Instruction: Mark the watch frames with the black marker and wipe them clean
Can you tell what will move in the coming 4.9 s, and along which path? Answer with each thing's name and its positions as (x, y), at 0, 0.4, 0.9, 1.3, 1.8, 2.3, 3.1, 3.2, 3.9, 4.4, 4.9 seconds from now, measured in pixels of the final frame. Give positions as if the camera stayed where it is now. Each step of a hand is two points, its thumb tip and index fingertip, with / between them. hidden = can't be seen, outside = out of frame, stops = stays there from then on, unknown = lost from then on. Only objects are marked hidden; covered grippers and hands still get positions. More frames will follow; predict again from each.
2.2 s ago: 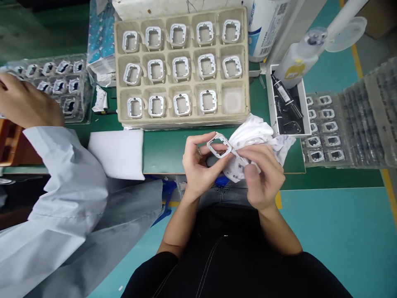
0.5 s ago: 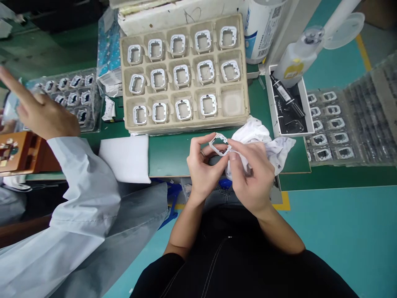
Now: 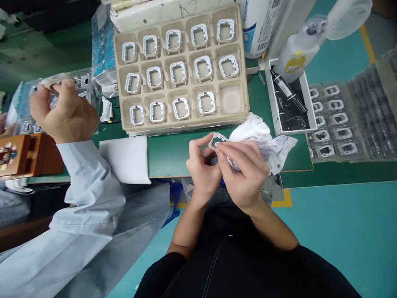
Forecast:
silver watch frame: (218, 142) (218, 141) (219, 144) (218, 144) (218, 145) (218, 146) (216, 147) (216, 146) (215, 148) (214, 149) (204, 148)
stained white cloth: (261, 142) (261, 142) (261, 142) (261, 142) (261, 142) (261, 142) (261, 142) (261, 142) (261, 142) (260, 144) (260, 162)
left hand: (228, 149)/(211, 138) (230, 149)/(212, 138) (225, 149)/(206, 144) (219, 149)/(204, 146) (222, 152)/(205, 147) (218, 151)/(204, 147) (221, 152)/(203, 147) (220, 152)/(203, 147) (219, 150)/(202, 148) (228, 151)/(202, 147) (221, 147)/(193, 149)
right hand: (222, 151)/(212, 147) (224, 151)/(213, 145) (219, 150)/(212, 151) (218, 156)/(207, 153) (221, 159)/(208, 153) (220, 159)/(207, 151) (218, 160)/(209, 150) (218, 161)/(208, 150) (214, 161)/(205, 151) (237, 155)/(234, 142) (255, 173)/(256, 160)

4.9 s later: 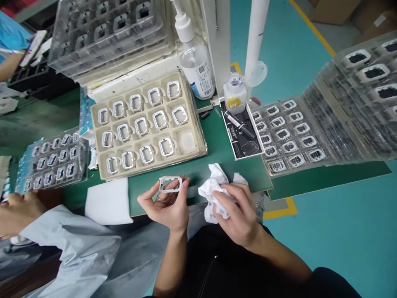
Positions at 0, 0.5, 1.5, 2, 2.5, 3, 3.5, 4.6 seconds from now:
silver watch frame: (170, 184) (172, 185) (188, 176) (183, 177) (183, 178) (181, 176) (177, 178) (180, 177)
stained white cloth: (218, 190) (219, 169) (213, 174) (217, 168) (220, 170) (217, 166) (219, 173) (219, 173)
left hand: (186, 179)/(160, 186) (188, 179)/(160, 186) (201, 177)/(179, 176) (195, 179)/(177, 175) (196, 181)/(177, 176) (195, 183)/(178, 174) (194, 182)/(176, 175) (184, 180)/(176, 177)
right hand: (219, 199)/(211, 191) (214, 164)/(216, 151) (220, 161)/(221, 156) (213, 176)/(208, 167) (215, 176)/(215, 170) (202, 181)/(187, 173) (183, 186)/(168, 186) (181, 188)/(166, 186)

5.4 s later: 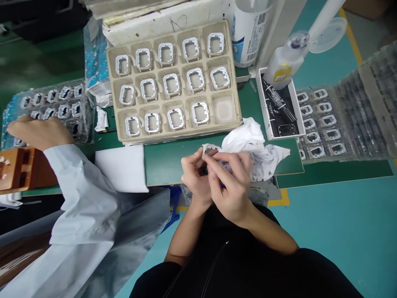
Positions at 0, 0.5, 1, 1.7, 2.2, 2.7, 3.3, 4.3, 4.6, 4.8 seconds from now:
stained white cloth: (253, 149) (253, 149) (253, 149) (253, 149) (253, 149) (253, 149) (253, 149) (250, 146) (251, 139) (256, 137)
right hand: (214, 166)/(202, 156) (214, 171)/(200, 157) (216, 170)/(201, 156) (218, 171)/(202, 158) (218, 170)/(203, 156) (220, 168)/(205, 155) (224, 163)/(210, 152) (231, 162)/(234, 148) (237, 151)/(236, 136) (275, 118)/(272, 105)

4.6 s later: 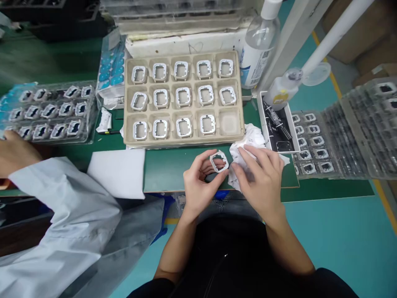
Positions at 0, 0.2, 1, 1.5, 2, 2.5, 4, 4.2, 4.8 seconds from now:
black marker tube: (277, 123) (277, 123) (322, 176) (257, 190) (255, 186) (255, 185) (249, 189) stops
right hand: (238, 162)/(239, 148) (274, 135)/(271, 123) (295, 171)/(306, 147) (235, 174)/(242, 177) (232, 170)/(242, 174) (233, 169)/(242, 174) (228, 172)/(233, 175) stops

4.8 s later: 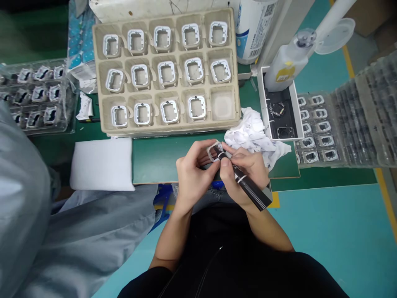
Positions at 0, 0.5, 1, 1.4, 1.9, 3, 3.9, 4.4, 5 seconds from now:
black marker tube: (245, 181) (246, 183) (253, 180) (254, 181) (249, 179) (247, 179) (249, 179) stops
left hand: (224, 160)/(216, 144) (224, 160)/(216, 144) (232, 165)/(216, 143) (227, 163)/(215, 141) (224, 161)/(214, 137) (218, 158)/(218, 138) (225, 160)/(215, 136) (221, 158)/(217, 137) (219, 157)/(218, 138)
right hand: (222, 162)/(227, 165) (221, 163)/(229, 167) (230, 162)/(238, 168) (229, 163)/(238, 168) (227, 162)/(234, 166) (224, 159)/(232, 164) (225, 159)/(234, 164) (228, 158)/(237, 163) (229, 158)/(238, 163)

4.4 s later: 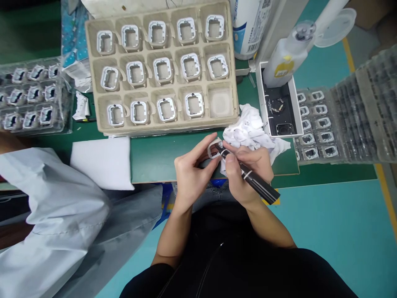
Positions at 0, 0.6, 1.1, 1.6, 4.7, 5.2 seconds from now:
silver watch frame: (215, 150) (216, 149) (214, 148) (213, 150) (221, 97) (221, 97)
black marker tube: (251, 176) (251, 177) (252, 177) (254, 179) hidden (270, 170)
left hand: (220, 156)/(215, 135) (218, 155)/(216, 136) (225, 158)/(212, 131) (227, 163)/(214, 134) (172, 150)/(188, 152) (109, 98)/(89, 87)

